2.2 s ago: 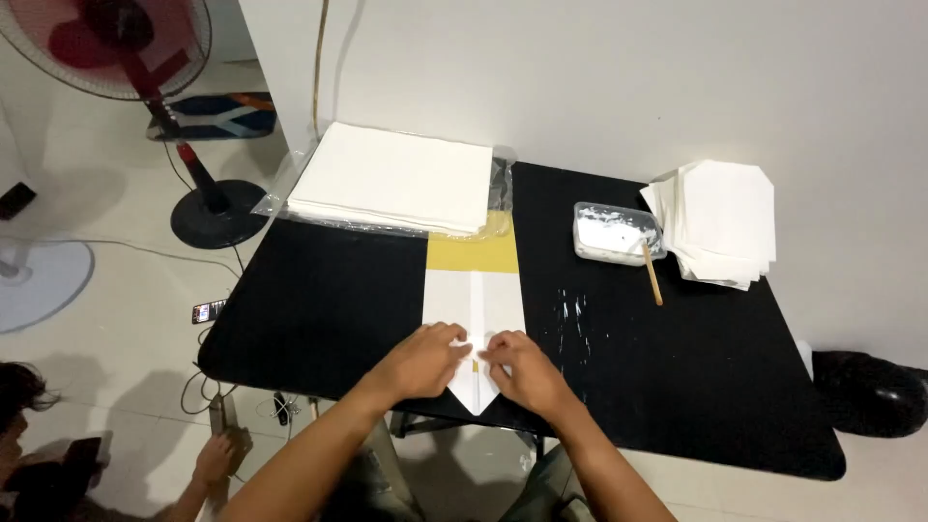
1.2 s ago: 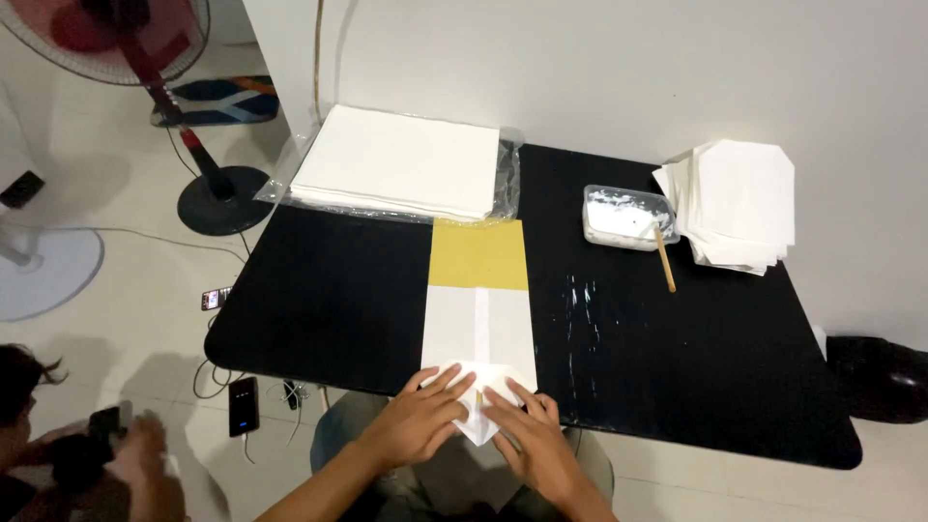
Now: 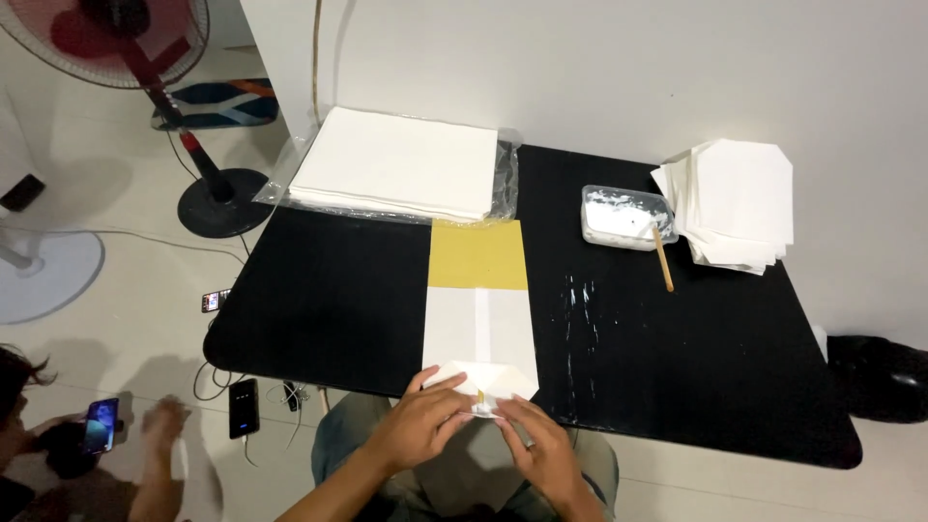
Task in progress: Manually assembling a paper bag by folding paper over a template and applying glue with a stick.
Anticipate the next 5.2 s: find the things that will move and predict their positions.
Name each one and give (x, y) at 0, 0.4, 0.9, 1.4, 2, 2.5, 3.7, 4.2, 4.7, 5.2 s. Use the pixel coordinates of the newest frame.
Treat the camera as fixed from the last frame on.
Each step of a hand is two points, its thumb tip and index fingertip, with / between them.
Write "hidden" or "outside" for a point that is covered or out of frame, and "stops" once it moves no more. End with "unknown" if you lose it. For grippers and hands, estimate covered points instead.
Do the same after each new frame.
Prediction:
wooden glue brush: (663, 257) (663, 257) (663, 257) (663, 257) (663, 257) (663, 257) (663, 257) (691, 255) (687, 254) (672, 242)
left hand: (467, 418)/(473, 413) (469, 417)/(473, 416) (473, 415)/(477, 396) (477, 403)/(477, 379) (479, 384)/(470, 337) (478, 385)/(459, 329) (466, 370)/(467, 338) (461, 342)/(461, 338) stops
right hand: (499, 424)/(497, 406) (501, 421)/(499, 405) (500, 417)/(498, 402) (497, 409)/(505, 390) (498, 392)/(509, 356) (494, 390)/(510, 344) (606, 318)/(638, 307) (700, 264)/(698, 254) (719, 262)/(705, 261) (704, 247)/(692, 248)

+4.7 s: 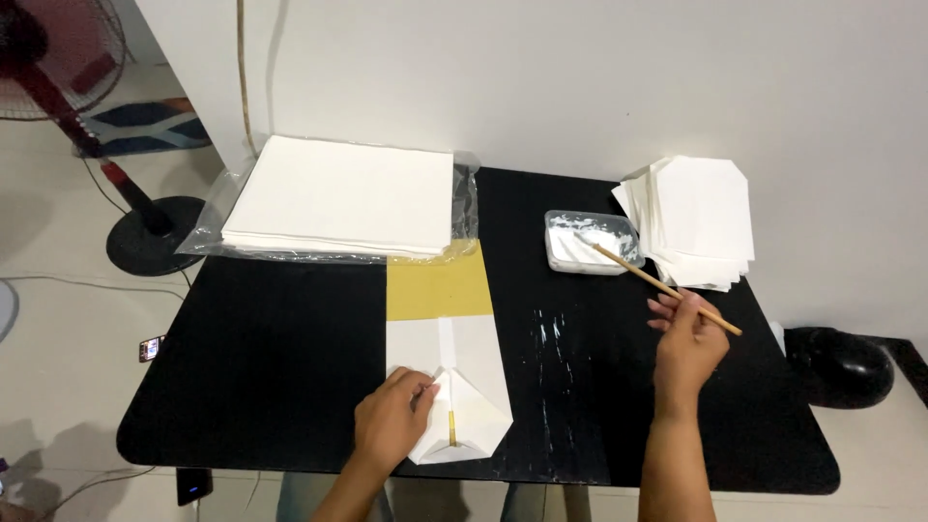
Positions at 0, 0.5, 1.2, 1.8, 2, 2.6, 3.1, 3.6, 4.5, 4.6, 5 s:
wooden glue brush: (660, 286) (643, 271) (645, 322) (580, 400) (574, 405) (587, 403) (584, 405) (568, 402) (560, 437) (554, 437) (526, 440)
left hand: (432, 388)/(429, 388) (429, 391)/(427, 387) (430, 386)/(430, 384) (430, 391)/(432, 385) (431, 392)/(433, 386) (429, 392)/(433, 385) (426, 394)/(430, 372) (423, 399)/(429, 370) (424, 398)/(428, 369) (424, 400)/(428, 369) (424, 409)/(421, 359)
right hand: (694, 295)/(679, 292) (676, 276)/(664, 276) (710, 332)/(695, 339) (623, 394)/(609, 402) (590, 401)/(593, 397) (601, 396)/(606, 391) (598, 402)/(605, 396) (584, 395)/(587, 388) (562, 435)/(567, 426) (552, 438)/(555, 431) (519, 443)/(522, 433)

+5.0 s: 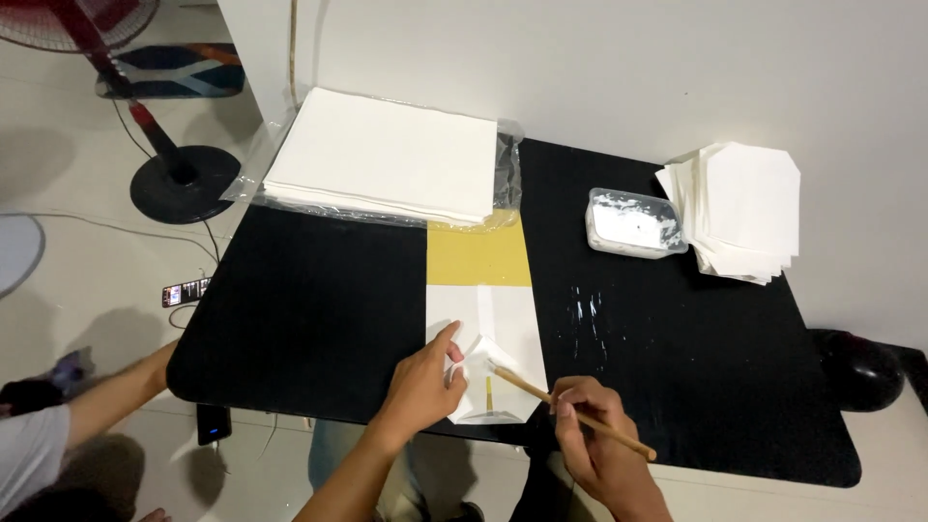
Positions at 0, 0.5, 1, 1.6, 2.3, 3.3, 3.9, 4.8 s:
wooden glue brush: (567, 409) (591, 382) (597, 380) (632, 383) (627, 386) (611, 373) (591, 357) (611, 344)
left hand: (458, 373)/(456, 324) (456, 376)/(449, 318) (461, 378)/(449, 317) (472, 379)/(469, 308) (477, 377)/(472, 304) (475, 378)/(469, 305) (475, 380)/(461, 300) (475, 378)/(456, 298)
right hand: (563, 410)/(567, 402) (608, 380)/(618, 370) (618, 374)/(628, 370) (653, 376)/(668, 369) (643, 379)/(660, 375) (630, 368)/(643, 362) (613, 348)/(620, 344) (637, 341)/(647, 337)

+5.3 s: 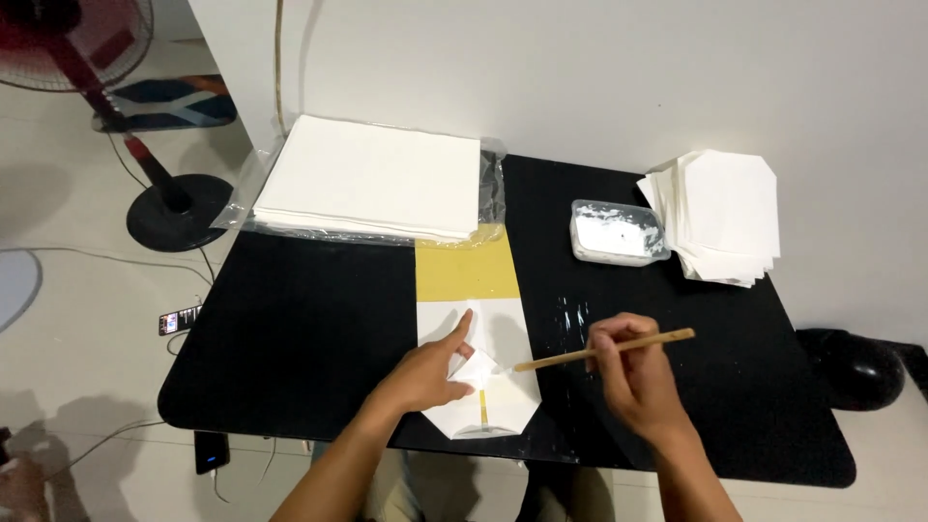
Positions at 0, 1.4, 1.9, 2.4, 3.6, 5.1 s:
wooden glue brush: (592, 352) (579, 347) (595, 344) (593, 344) (652, 263) (654, 272)
left hand: (471, 393)/(466, 309) (471, 391)/(459, 308) (471, 390)/(458, 308) (470, 390)/(459, 308) (464, 393)/(458, 315) (460, 436)/(480, 394)
right hand: (600, 337)/(598, 339) (591, 336)/(596, 331) (613, 331)/(622, 329) (610, 338)/(622, 336) (652, 263)/(652, 261) (525, 429)/(480, 405)

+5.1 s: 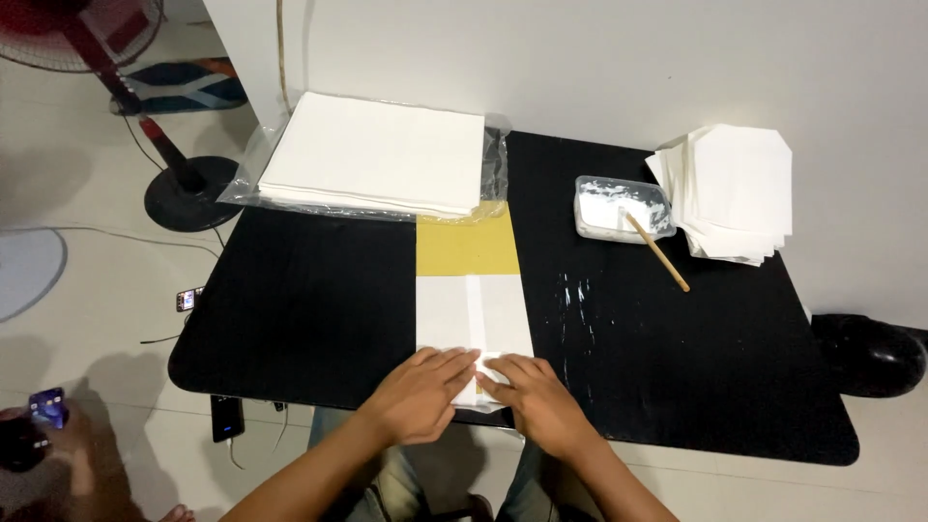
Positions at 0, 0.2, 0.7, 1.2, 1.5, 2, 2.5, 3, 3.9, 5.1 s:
wooden glue brush: (654, 248) (654, 248) (654, 248) (652, 245) (671, 241) (691, 254) (666, 231) (667, 224) (666, 234) (628, 380)
left hand: (456, 406)/(477, 367) (460, 425)/(476, 366) (471, 405)/(480, 390) (483, 409)/(488, 391) (483, 415)/(492, 386) (480, 423)/(481, 416) (484, 427)/(483, 416) (476, 431)/(479, 416) (475, 435)/(474, 428) (486, 426)/(477, 355)
right hand: (522, 402)/(477, 377) (520, 409)/(478, 377) (497, 407)/(491, 387) (653, 260)/(657, 244) (683, 258)/(681, 243) (742, 268)/(718, 264) (700, 238)/(685, 237) (709, 231)/(687, 232) (705, 238)/(683, 241) (666, 360)/(645, 377)

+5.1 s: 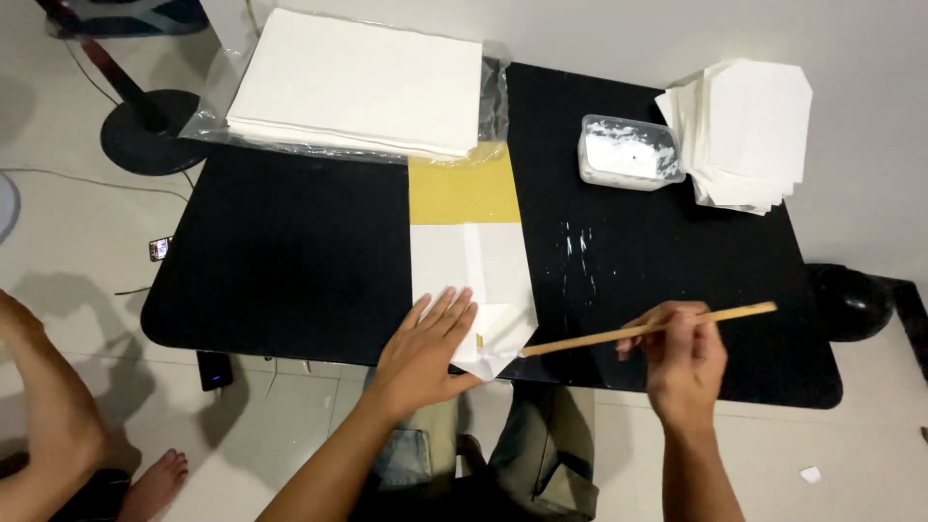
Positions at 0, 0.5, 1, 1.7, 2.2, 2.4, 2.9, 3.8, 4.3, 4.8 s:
wooden glue brush: (638, 331) (587, 343) (595, 363) (599, 375) (648, 338) (597, 328) (606, 331) (621, 327) (625, 328) (583, 323)
right hand: (680, 310)/(655, 328) (608, 330)/(589, 344) (618, 346)/(593, 377) (625, 360)/(604, 381) (698, 310)/(679, 319) (643, 297)/(624, 308) (663, 300)/(640, 309) (668, 295)/(646, 309) (669, 298)/(646, 317) (621, 294)/(602, 310)

